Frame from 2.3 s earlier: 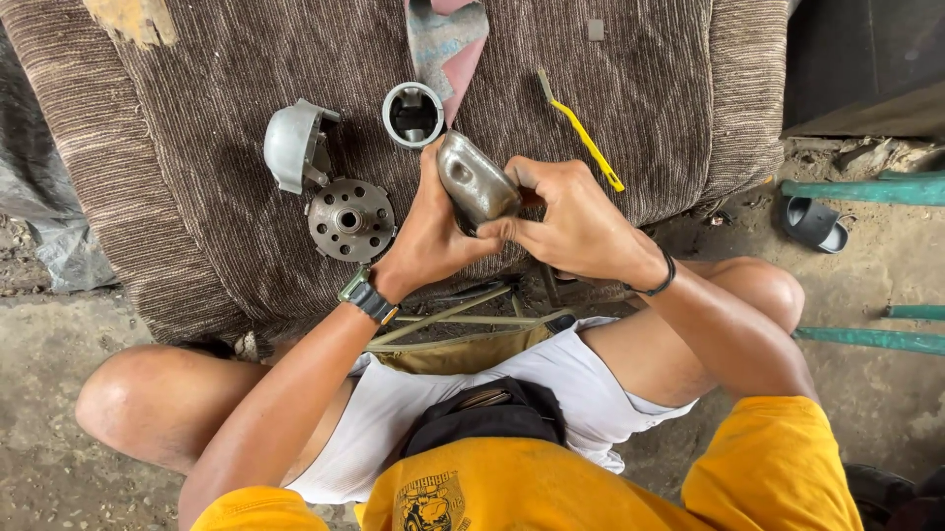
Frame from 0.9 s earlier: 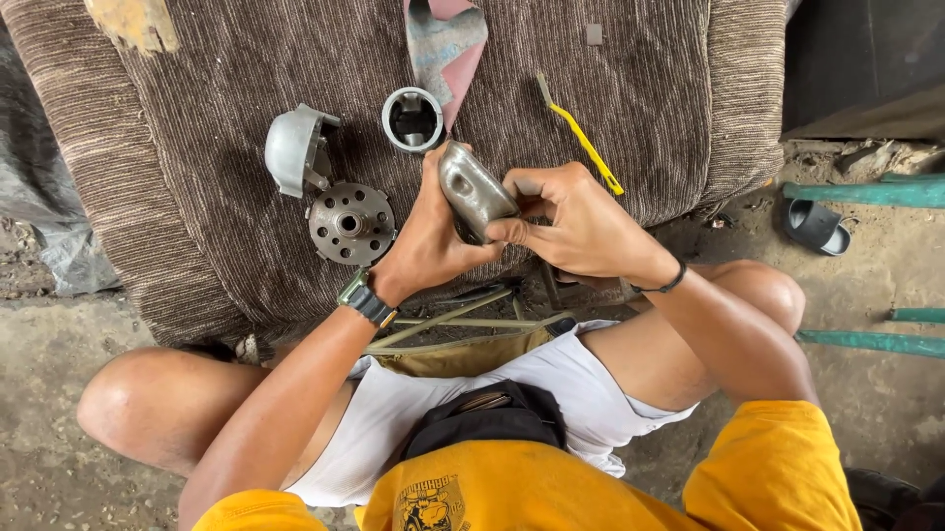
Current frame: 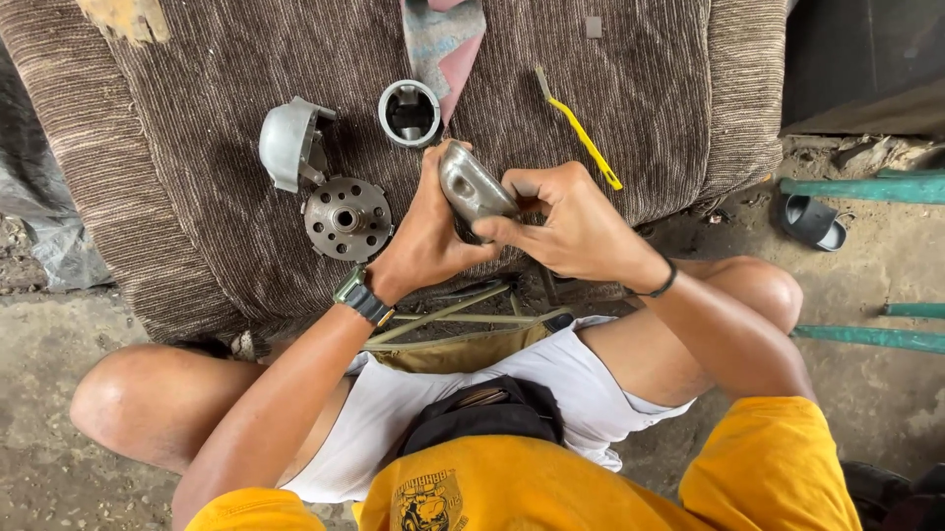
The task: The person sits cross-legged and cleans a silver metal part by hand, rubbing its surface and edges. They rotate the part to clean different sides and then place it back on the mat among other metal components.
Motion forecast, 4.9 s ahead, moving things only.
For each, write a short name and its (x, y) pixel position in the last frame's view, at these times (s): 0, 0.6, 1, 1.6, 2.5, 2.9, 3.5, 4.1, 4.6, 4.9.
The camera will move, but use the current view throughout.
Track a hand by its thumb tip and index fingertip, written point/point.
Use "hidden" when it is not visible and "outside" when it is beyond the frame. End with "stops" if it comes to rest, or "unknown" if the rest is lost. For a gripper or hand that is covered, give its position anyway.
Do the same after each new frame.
elongated silver metal cover: (475, 190) (473, 194) (478, 201) (474, 192) (472, 189) (472, 184) (466, 170) (482, 186) (484, 195) (484, 196)
left hand: (496, 243)/(465, 140) (496, 246)/(466, 142) (498, 249)/(470, 153) (500, 240)/(459, 146) (496, 241)/(462, 140) (497, 237)/(458, 135) (501, 224)/(451, 126) (500, 248)/(477, 156) (504, 249)/(487, 162) (505, 249)/(486, 160)
right hand: (481, 226)/(501, 236) (487, 239)/(504, 240) (483, 226)/(517, 248) (490, 214)/(506, 238) (488, 226)/(504, 234) (483, 223)/(501, 223) (473, 209)/(489, 218) (476, 220)/(492, 194) (483, 217)/(478, 199) (475, 206)/(472, 198)

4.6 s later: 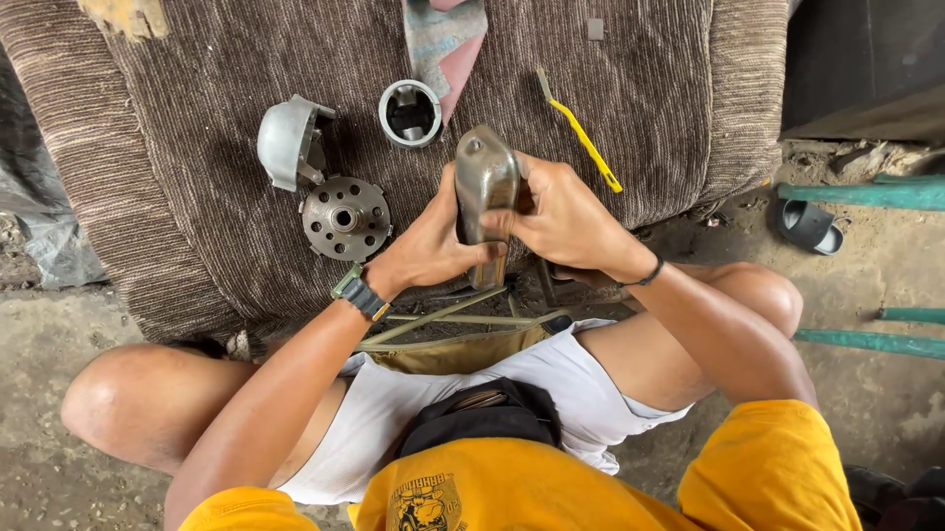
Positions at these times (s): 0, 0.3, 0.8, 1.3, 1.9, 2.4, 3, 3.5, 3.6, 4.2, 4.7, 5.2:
left hand: (506, 249)/(489, 161) (507, 249)/(488, 158) (504, 227)/(469, 157) (501, 222)/(466, 151) (494, 256)/(465, 146) (492, 256)/(466, 142) (488, 251)/(472, 148) (498, 245)/(477, 165) stops
right hand: (486, 216)/(480, 198) (478, 206)/(474, 197) (492, 172)/(484, 181) (500, 150)/(494, 172) (490, 156)/(490, 184) (490, 145)/(504, 194) (489, 156)/(496, 169) (497, 164)/(553, 119) (495, 167)/(525, 155) (509, 179)/(522, 175) (498, 158)/(511, 143) (504, 153)/(509, 148)

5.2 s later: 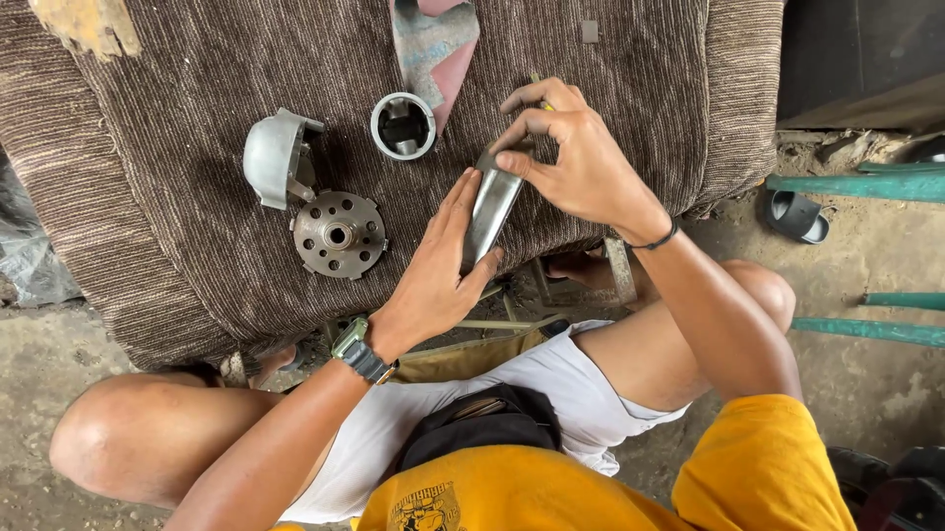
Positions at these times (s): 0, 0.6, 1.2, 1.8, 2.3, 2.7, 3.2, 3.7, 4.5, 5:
right hand: (497, 162)/(502, 157) (506, 163)/(509, 145) (510, 178)/(508, 169) (525, 153)/(513, 156) (520, 157)/(510, 168) (514, 157)/(512, 153) (508, 155)/(504, 165) (500, 155)/(504, 157) (498, 170)/(487, 166) (504, 178)/(494, 172)

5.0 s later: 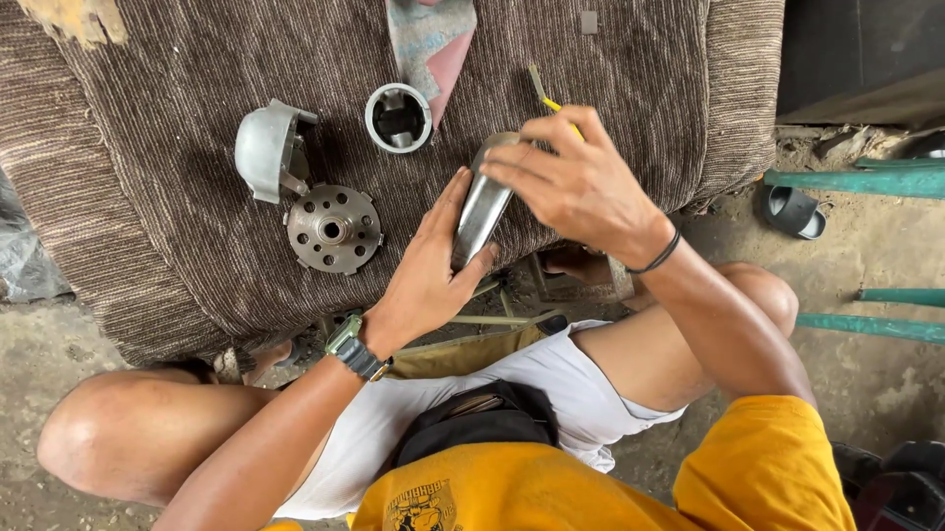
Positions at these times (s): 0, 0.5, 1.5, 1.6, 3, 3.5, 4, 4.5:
right hand: (502, 172)/(491, 166) (515, 153)/(492, 153) (487, 207)/(481, 193) (491, 213)/(481, 188) (497, 216)/(483, 181) (487, 237)/(474, 204) (507, 201)/(493, 164) (512, 192)/(500, 160)

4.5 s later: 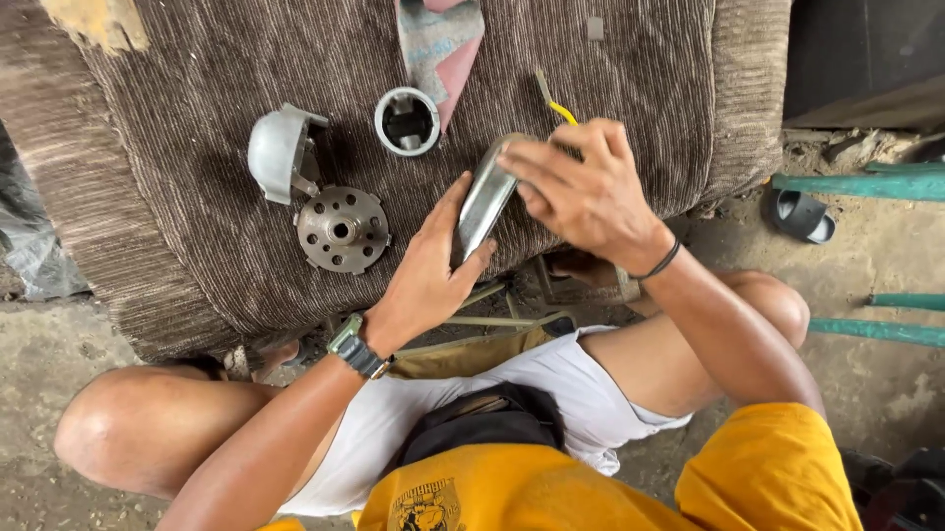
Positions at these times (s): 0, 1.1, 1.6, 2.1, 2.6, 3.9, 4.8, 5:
right hand: (518, 191)/(507, 160) (514, 179)/(503, 159) (512, 180)/(501, 157) (517, 171)/(507, 155) (526, 154)/(525, 146) (514, 165)/(518, 157) (515, 165)/(516, 156) (521, 149)/(524, 143)

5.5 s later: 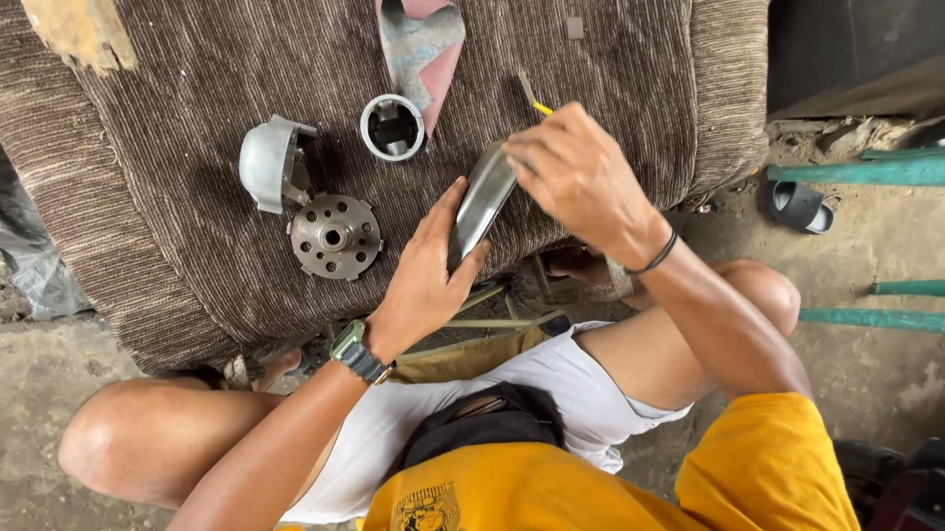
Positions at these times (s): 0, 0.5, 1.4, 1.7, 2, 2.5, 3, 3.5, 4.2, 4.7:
right hand: (506, 163)/(509, 153) (510, 167)/(511, 160) (524, 149)/(520, 139) (523, 158)/(517, 145) (493, 205)/(489, 184) (504, 180)/(494, 157) (501, 180)/(491, 159) stops

